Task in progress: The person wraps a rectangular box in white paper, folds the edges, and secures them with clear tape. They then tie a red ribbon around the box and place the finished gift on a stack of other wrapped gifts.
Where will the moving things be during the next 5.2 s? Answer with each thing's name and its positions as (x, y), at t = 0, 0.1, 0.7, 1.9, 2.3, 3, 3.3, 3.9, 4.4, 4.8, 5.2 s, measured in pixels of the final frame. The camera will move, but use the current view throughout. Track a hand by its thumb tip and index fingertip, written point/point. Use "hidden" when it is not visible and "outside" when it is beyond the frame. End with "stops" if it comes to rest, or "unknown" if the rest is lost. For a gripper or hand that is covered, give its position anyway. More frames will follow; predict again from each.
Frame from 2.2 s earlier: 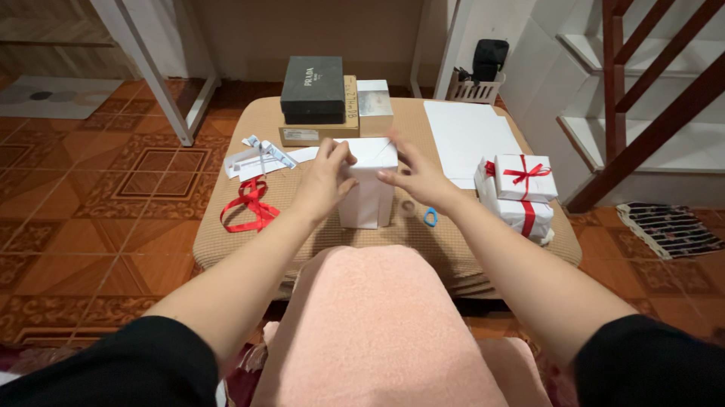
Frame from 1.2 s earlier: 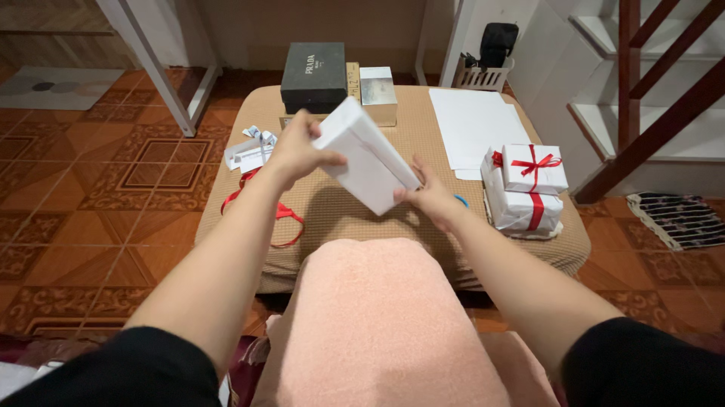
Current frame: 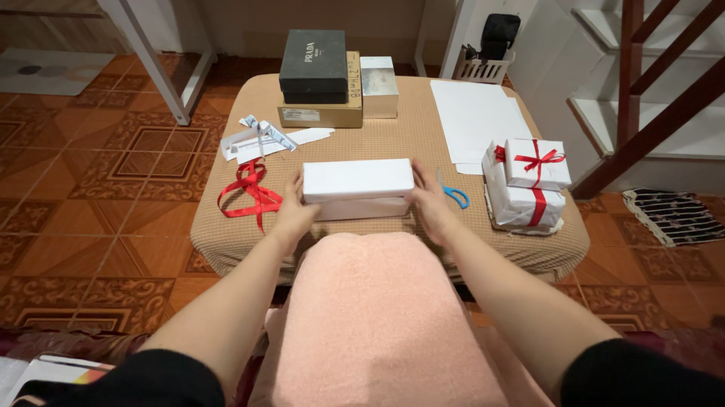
long box wrapped in white paper: (358, 188) (360, 186) (359, 186) (376, 186) stops
red satin ribbon: (263, 199) (263, 199) (263, 199) (263, 199) (263, 199) (263, 199) (277, 189) (326, 154) (306, 114) (346, 113) (384, 141)
left hand: (318, 205)/(299, 170) (318, 188)/(303, 169) (331, 201)/(308, 166) (369, 186)/(355, 159) (386, 193)/(366, 166) (264, 234)/(239, 233) (292, 190)/(285, 184) (332, 129)/(329, 126) (240, 72)/(240, 75) (233, 76)/(237, 76) (297, 60)/(304, 60)
right hand: (405, 192)/(413, 157) (409, 179)/(408, 166) (394, 211)/(406, 167) (389, 187)/(398, 157) (388, 197)/(393, 164) (376, 190)/(376, 175) (365, 191)/(358, 177) (338, 169)/(335, 174) (357, 131)/(355, 138) (423, 129)/(421, 137) (447, 162)/(442, 167)

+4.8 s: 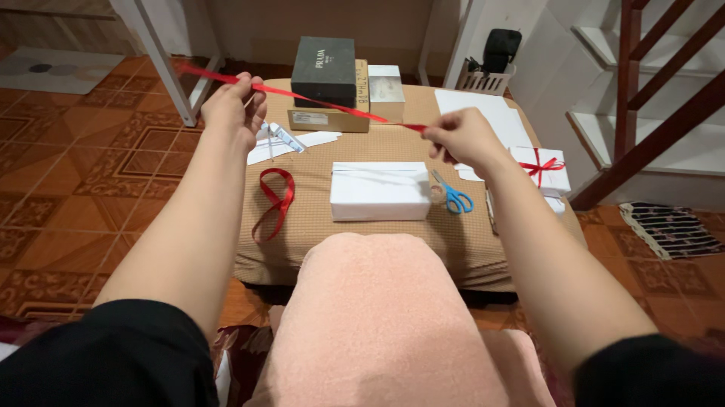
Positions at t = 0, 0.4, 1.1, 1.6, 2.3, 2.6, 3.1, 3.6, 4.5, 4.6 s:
long box wrapped in white paper: (379, 190) (379, 190) (385, 186) (386, 175) (381, 160) (408, 160) (409, 159) (379, 170) (374, 176) (371, 179)
red satin ribbon: (357, 113) (388, 143) (406, 159) (425, 154) (437, 172) (437, 172) (358, 154) (433, 175) (410, 172) (406, 173)
left hand: (244, 76)/(247, 77) (306, 63)/(312, 64) (370, 218)/(374, 157) (375, 206)/(358, 147) (399, 182)/(344, 151) (371, 157)/(368, 154) (374, 184)/(382, 168) (340, 184)/(340, 181) (336, 185)/(334, 186) (331, 189)/(331, 187)
right hand: (427, 133)/(425, 141) (449, 166)/(444, 172) (427, 175)/(426, 180) (434, 164)/(432, 170) (392, 162)/(414, 154) (422, 165)/(433, 153) (422, 164)/(422, 160) (393, 172)/(398, 168) (391, 173)/(394, 173) (385, 174)/(384, 175)

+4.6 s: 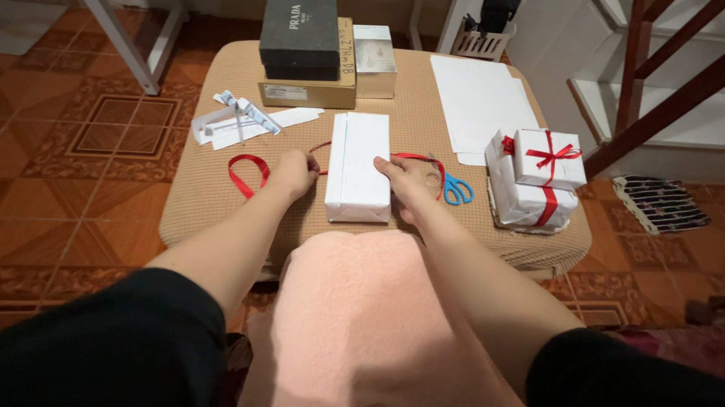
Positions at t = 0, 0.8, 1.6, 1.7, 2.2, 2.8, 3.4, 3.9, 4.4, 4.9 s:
red satin ribbon: (399, 156) (395, 157) (391, 178) (391, 182) (396, 171) (356, 143) (361, 151) stops
left hand: (315, 173)/(314, 171) (321, 171)/(315, 158) (298, 175)/(301, 181) (297, 175)/(296, 179) (325, 157)/(313, 146) (327, 148)/(324, 145) (351, 156)/(350, 149) (351, 154)/(349, 147) (349, 153)/(352, 148) (352, 144)/(348, 153)
right hand: (376, 159)/(374, 158) (412, 164)/(417, 148) (417, 176)/(416, 180) (418, 178)/(417, 182) (413, 152)/(415, 148) (359, 160)/(366, 150) (368, 161)/(369, 157) (361, 147)/(359, 148) (370, 138)/(369, 139) (368, 150)/(367, 152)

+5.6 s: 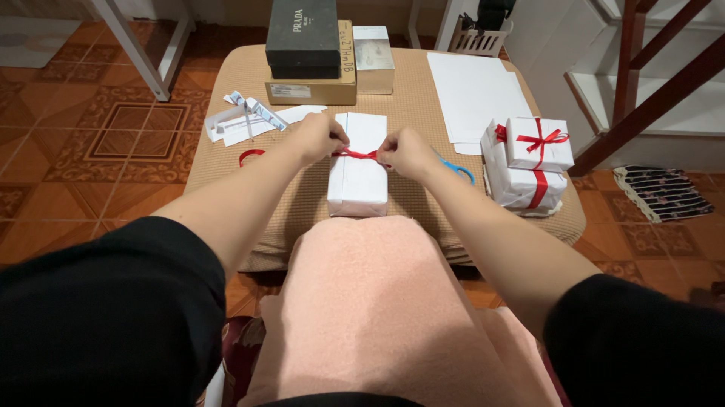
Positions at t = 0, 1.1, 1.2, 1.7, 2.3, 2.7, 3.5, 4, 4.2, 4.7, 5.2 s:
left hand: (341, 147)/(345, 143) (349, 132)/(354, 139) (351, 137)/(353, 140) (351, 146)/(351, 142) (349, 149)/(349, 142) (350, 155)/(347, 142) (352, 154)/(345, 149) (351, 156)/(346, 149) (349, 155)/(345, 147) (350, 155)/(350, 148) (352, 155)/(350, 158)
right hand: (383, 158)/(383, 160) (369, 148)/(365, 150) (369, 146)/(365, 148) (360, 142)/(362, 144) (364, 142)/(362, 144) (360, 141)/(360, 143) (354, 154)/(355, 151) (359, 147)/(363, 146) (358, 146)/(358, 146) (359, 157)/(358, 156) (360, 155)/(360, 155)

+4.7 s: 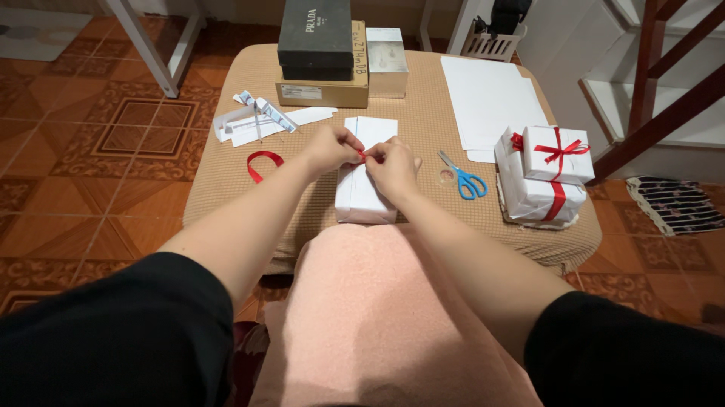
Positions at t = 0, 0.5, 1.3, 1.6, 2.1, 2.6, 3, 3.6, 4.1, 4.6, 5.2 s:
left hand: (360, 158)/(360, 151) (361, 157)/(358, 161) (359, 157)/(360, 158) (360, 157)/(360, 157) (361, 156)/(356, 157) (361, 152)/(357, 153) (357, 152)/(354, 150) (353, 148)/(350, 151) stops
right hand: (368, 160)/(368, 160) (369, 158)/(370, 159) (370, 159)/(374, 163) (370, 160)/(375, 163) (370, 159)/(375, 161) (370, 161)/(373, 159) (370, 155)/(374, 155) (378, 160)/(383, 159) (391, 163)/(395, 163) (391, 153)/(391, 150) (391, 163)/(390, 162)

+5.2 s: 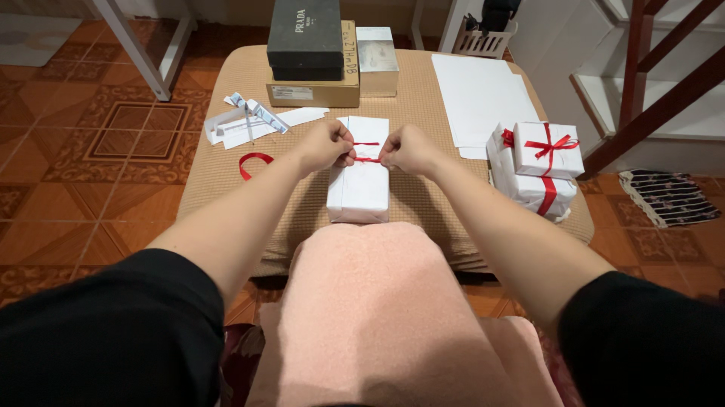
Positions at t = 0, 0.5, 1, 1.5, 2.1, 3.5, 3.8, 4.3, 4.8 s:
left hand: (349, 144)/(350, 144) (358, 153)/(356, 150) (355, 144)/(351, 155) (346, 157)/(351, 151) (348, 156)/(341, 155) (362, 152)/(365, 148) (360, 154)/(360, 148) stops
right hand: (385, 162)/(384, 162) (371, 142)/(374, 144) (386, 157)/(388, 158) (394, 161)/(387, 158) (386, 176)/(383, 171) (375, 149)/(374, 149) (373, 153)/(369, 148) (373, 155)/(373, 145) (384, 168)/(388, 163)

